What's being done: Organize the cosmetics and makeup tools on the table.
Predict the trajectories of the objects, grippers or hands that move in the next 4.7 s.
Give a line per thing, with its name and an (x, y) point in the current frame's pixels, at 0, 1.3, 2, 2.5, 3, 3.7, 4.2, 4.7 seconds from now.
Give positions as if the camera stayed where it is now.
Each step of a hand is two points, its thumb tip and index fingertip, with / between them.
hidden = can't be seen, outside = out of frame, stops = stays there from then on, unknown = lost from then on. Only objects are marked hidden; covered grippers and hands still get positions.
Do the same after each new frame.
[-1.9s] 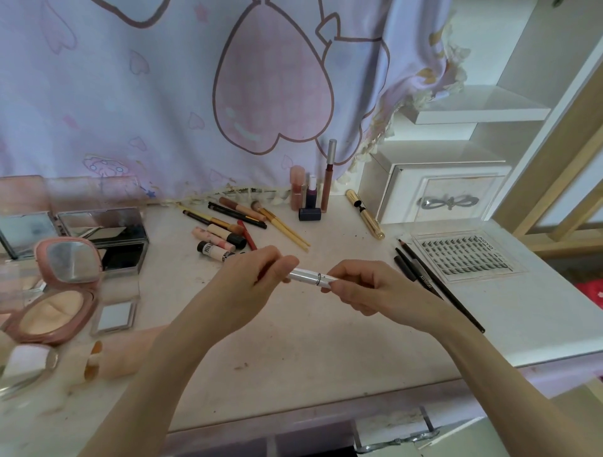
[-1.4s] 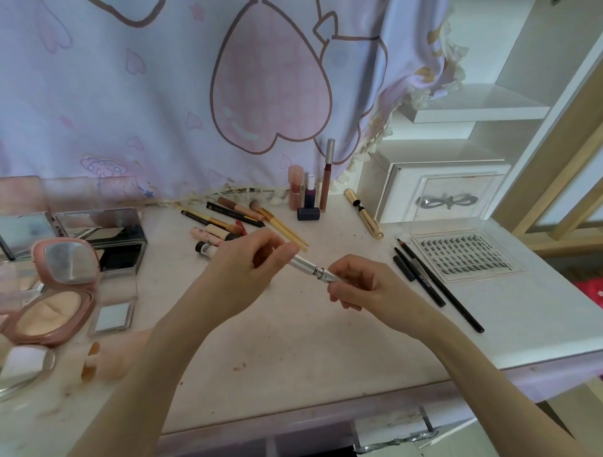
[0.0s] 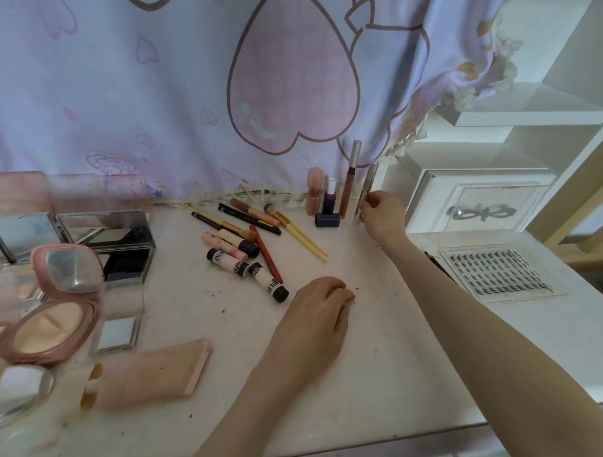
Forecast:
white tube with black ends: (269, 283) (269, 283) (242, 285) (304, 303) (297, 295) (312, 296) (320, 295) (325, 291)
left hand: (349, 302)/(352, 299) (355, 311)/(360, 280) (249, 289)/(262, 257) (306, 286)/(292, 305) (272, 262)/(289, 286) (325, 306)/(312, 280) (308, 289)/(315, 302) (308, 294)/(318, 299)
right hand: (365, 201)/(360, 206) (326, 234)/(322, 235) (276, 287)/(285, 285) (311, 284)/(310, 307) (305, 298)/(312, 299) (336, 280)/(327, 283) (337, 281)/(327, 266) (349, 278)/(329, 265)

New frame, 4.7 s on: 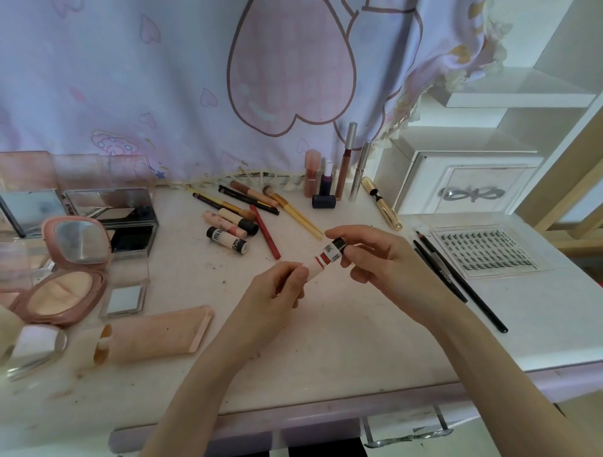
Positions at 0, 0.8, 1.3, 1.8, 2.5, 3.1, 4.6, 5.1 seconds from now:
white tube with black ends: (319, 261) (328, 239) (300, 176) (295, 181) (290, 180) stops
white tube with black ends: (227, 240) (227, 240) (227, 240) (227, 240) (227, 240) (240, 228) (320, 257) (324, 260)
left hand: (304, 264)/(313, 269) (316, 257)/(319, 250) (321, 279)/(332, 252) (314, 281)/(330, 257) (314, 282)/(323, 267) (311, 284)/(324, 260) (315, 271)/(308, 250) (311, 261)/(302, 253)
right hand: (343, 249)/(323, 235) (323, 249)/(322, 241) (297, 180)/(299, 182) (295, 184)/(300, 192) (258, 211)/(261, 216) (247, 232)/(256, 233) (332, 240)/(330, 259) (339, 258)/(333, 254)

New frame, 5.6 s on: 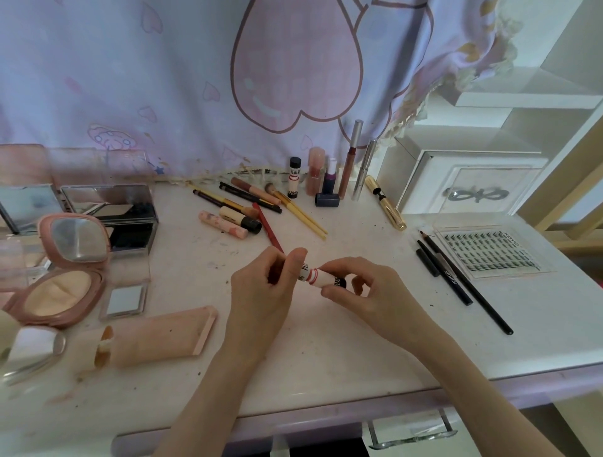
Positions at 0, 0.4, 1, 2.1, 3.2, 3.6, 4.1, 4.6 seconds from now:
white tube with black ends: (316, 276) (336, 249) (361, 192) stops
yellow-handled makeup brushes: hidden hidden hidden (298, 212) (331, 260) (351, 280) (355, 297) (355, 297)
left hand: (305, 256)/(296, 274) (313, 253)/(315, 259) (332, 286)/(339, 257) (309, 269)/(316, 267) (318, 269)/(331, 238) (332, 294)/(352, 261) (321, 290)/(322, 254) (299, 301)/(301, 263)
right hand: (317, 287)/(312, 272) (334, 260)/(333, 252) (360, 198)/(361, 203) (314, 222)/(312, 227) (338, 261)/(323, 237) (375, 302)/(351, 263) (359, 267)/(344, 240) (267, 229)/(278, 224)

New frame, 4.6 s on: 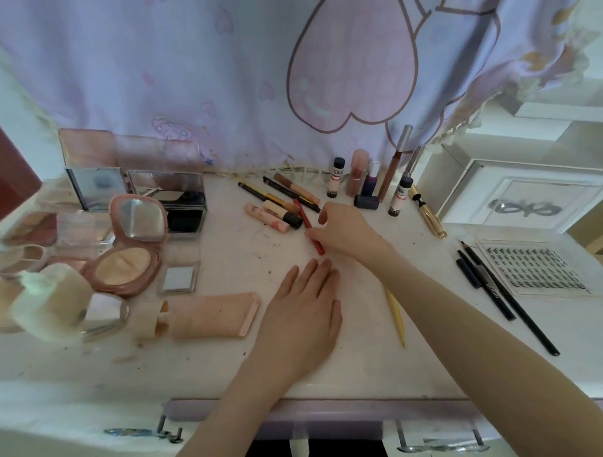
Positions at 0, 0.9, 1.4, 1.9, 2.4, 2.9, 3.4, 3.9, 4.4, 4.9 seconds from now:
red eyeliner pen: (309, 227) (375, 251) (399, 269) (465, 283) (507, 298) (487, 285) (499, 290) (499, 293) (504, 278) (468, 276)
red eyeliner cap: hidden hidden hidden hidden (407, 258) (428, 268) (449, 275) (453, 283) (453, 278) (453, 278)
left hand: (341, 296)/(340, 261) (346, 267)/(340, 265) (378, 258)/(387, 256) (428, 266)/(430, 266) (415, 255)/(419, 246) (436, 265)/(431, 266) (460, 267)/(444, 271) (456, 277)/(455, 278) (453, 281)/(451, 254) (352, 293)/(350, 257)
right hand: (307, 225)/(318, 221) (362, 242)/(354, 250) (383, 271)/(374, 265) (437, 279)/(419, 271) (474, 291)/(461, 285) (459, 263)/(460, 258) (468, 261)/(468, 261) (478, 292)/(469, 290) (475, 290)/(465, 287) (325, 216)/(320, 211)

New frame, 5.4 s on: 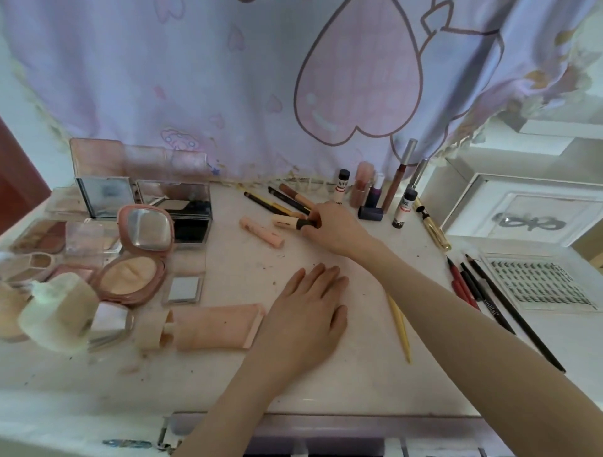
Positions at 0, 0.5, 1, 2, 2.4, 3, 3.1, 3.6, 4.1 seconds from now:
beige concealer with black cap: (293, 223) (330, 262) (327, 279) (344, 286) (345, 282) (343, 276) (338, 269) (339, 233) (378, 198)
left hand: (345, 301)/(346, 271) (334, 274)/(321, 251) (316, 299)/(309, 275) (352, 289)/(332, 274) (354, 291)/(338, 277) (340, 282)/(339, 274) (336, 276)/(336, 267) (341, 238)/(340, 224) (322, 208)/(321, 197)
right hand: (302, 222)/(306, 216) (343, 242)/(341, 254) (328, 248)/(339, 287) (350, 256)/(347, 275) (356, 265)/(351, 258) (358, 267)/(351, 240) (354, 271)/(349, 251) (332, 257)/(329, 247) (365, 214)/(365, 210)

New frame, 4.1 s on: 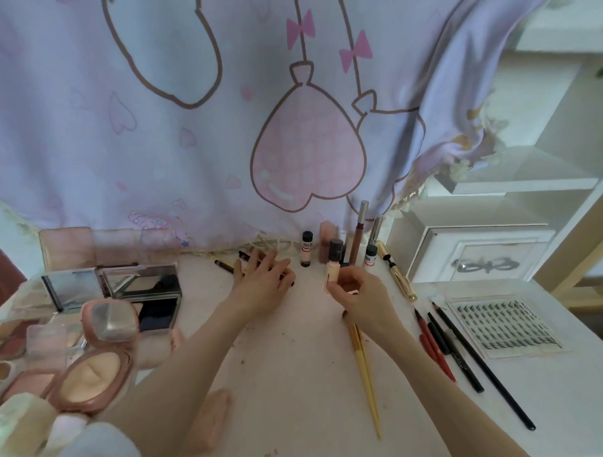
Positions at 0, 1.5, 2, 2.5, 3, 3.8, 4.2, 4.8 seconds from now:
beige concealer with black cap: (334, 265) (279, 245) stops
peach and brown lip gloss: (266, 277) (266, 277) (233, 279) (277, 250) (295, 222) (319, 178) (314, 183) (294, 214)
left hand: (288, 271)/(289, 257) (261, 294)/(248, 265) (252, 295)/(241, 273) (277, 262)/(273, 263) (302, 230)/(289, 246) (300, 186)/(291, 192) (294, 183)/(289, 180) (289, 191)/(287, 189)
right hand: (326, 279)/(326, 273) (283, 267)/(284, 264) (258, 286)/(266, 293) (308, 232)/(301, 254) (322, 200)/(330, 232) (353, 194)/(345, 209) (340, 212)/(336, 215) (303, 248)/(297, 249)

